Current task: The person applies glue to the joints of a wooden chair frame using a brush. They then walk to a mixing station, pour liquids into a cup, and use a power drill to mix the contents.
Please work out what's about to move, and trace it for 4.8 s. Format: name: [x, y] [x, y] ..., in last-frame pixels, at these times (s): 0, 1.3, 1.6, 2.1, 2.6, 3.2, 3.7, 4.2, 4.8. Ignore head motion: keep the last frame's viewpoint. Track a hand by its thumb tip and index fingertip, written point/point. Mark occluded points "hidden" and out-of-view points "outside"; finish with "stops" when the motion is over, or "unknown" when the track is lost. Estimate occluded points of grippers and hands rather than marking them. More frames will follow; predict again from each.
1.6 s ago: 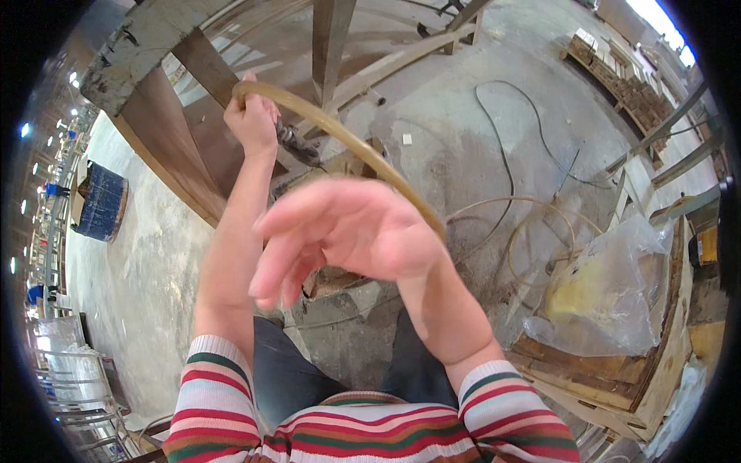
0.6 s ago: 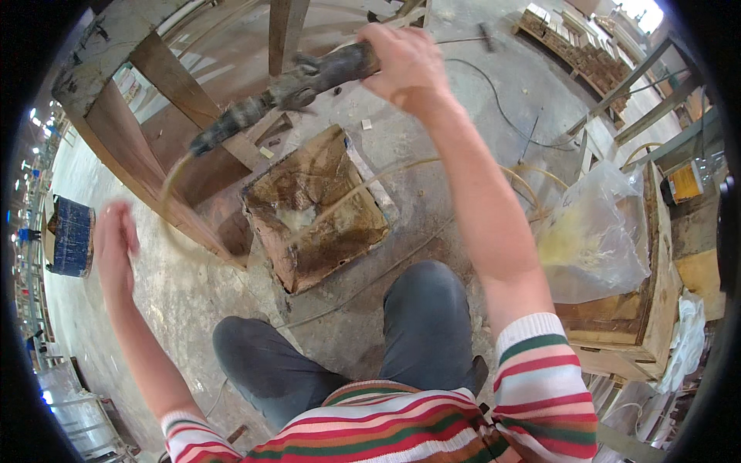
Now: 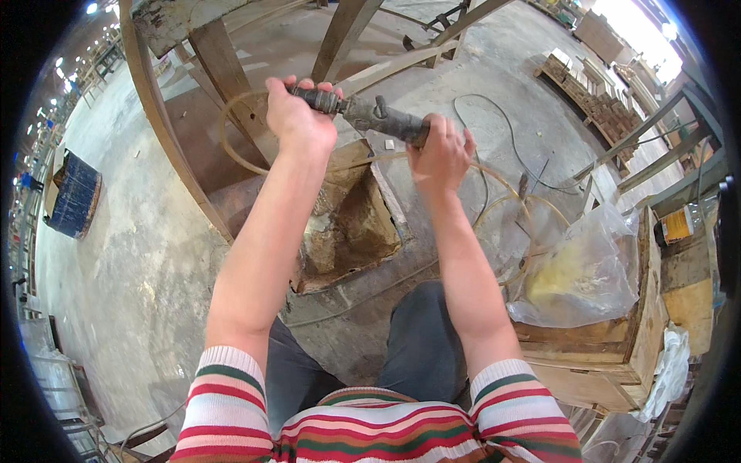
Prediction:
pneumatic drill with mixing rod: [388, 120] [359, 162] [349, 170] [356, 173] [362, 175] [363, 165] [376, 162] [369, 172] [375, 177]
yellow air hose: [370, 160] [532, 154] hidden hidden hidden hidden hidden [503, 194] [483, 134]
left hand: [263, 79]/[293, 80] [366, 86]/[365, 105] [205, 214]/[217, 216] [128, 354]/[147, 338] [180, 328]/[209, 311] [241, 350]/[263, 343] [267, 357]/[262, 339] [229, 356]/[224, 356] [236, 318]/[234, 327]
right hand: [415, 138]/[430, 118] [334, 178]/[344, 159] [327, 180]/[332, 165] unknown

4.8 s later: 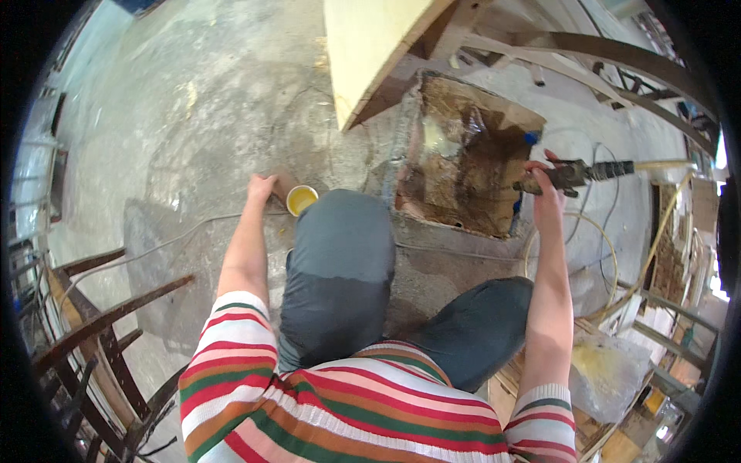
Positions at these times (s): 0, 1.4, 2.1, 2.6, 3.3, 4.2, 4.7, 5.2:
pneumatic drill with mixing rod: [558, 177] [657, 230] [641, 207] [618, 171] [623, 184] [621, 187] [622, 184] [627, 189]
paper cup of yellow glue with a flat handle: [302, 200] [483, 167] [470, 181] [462, 184] [471, 184] [471, 193] stops
yellow air hose: [654, 249] [657, 327] [672, 308] [672, 284] [675, 285] [683, 274] [685, 274] [681, 283]
left hand: [283, 177]/[273, 184] [429, 129]/[456, 123] [432, 150]/[449, 149] [428, 154]/[444, 151] [442, 151]/[453, 152] [443, 158]/[450, 157] stops
right hand: [536, 169]/[545, 151] [692, 266]/[678, 209] [677, 227]/[647, 177] [644, 181]/[600, 141] [658, 210]/[612, 152] [654, 202]/[612, 159] [653, 197]/[615, 162] [660, 207]/[618, 167]

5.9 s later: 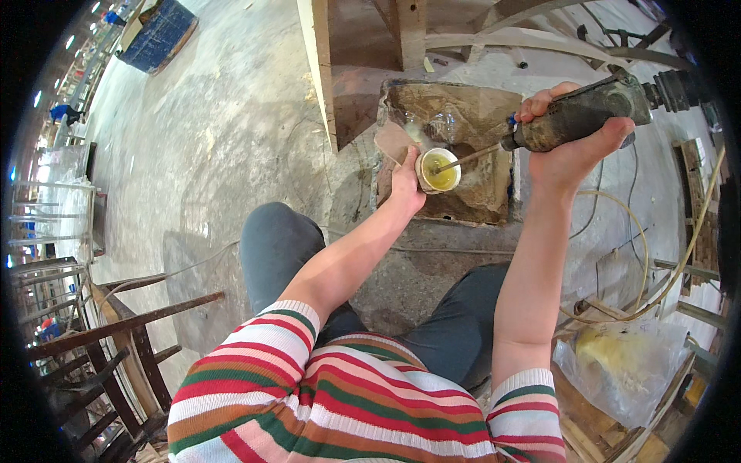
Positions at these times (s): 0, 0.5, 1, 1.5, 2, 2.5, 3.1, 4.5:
yellow air hose: [699, 226] [704, 241] [692, 270] [697, 243] [702, 225] [702, 234] [700, 235] [700, 244]
right hand: [631, 129]/[557, 95] [631, 127]/[555, 92] [614, 107]/[552, 88] [609, 104]/[550, 88] [611, 109]/[543, 88] [616, 112]/[546, 87] [612, 109]/[546, 88] [617, 113]/[554, 95]

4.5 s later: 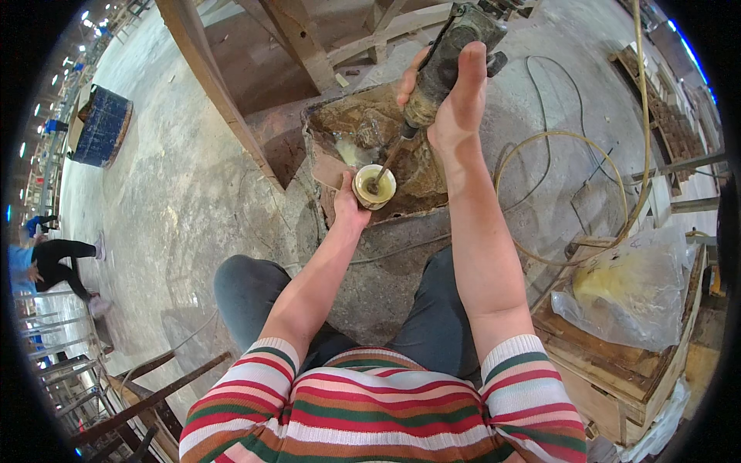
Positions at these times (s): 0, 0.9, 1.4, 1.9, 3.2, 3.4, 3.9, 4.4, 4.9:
pneumatic drill with mixing rod: [443, 65] [442, 61] [454, 64] [458, 69] [456, 69] stops
yellow air hose: [646, 127] [652, 167] [649, 140] [648, 136] [648, 137] [647, 135] [642, 130] stops
right hand: [481, 44]/[418, 61] [470, 38]/[416, 53] [494, 43]/[430, 60] [497, 46]/[433, 59] [499, 47]/[431, 58] [500, 46]/[431, 58] [492, 46]/[428, 59] [488, 45]/[427, 57] [480, 46]/[430, 57]

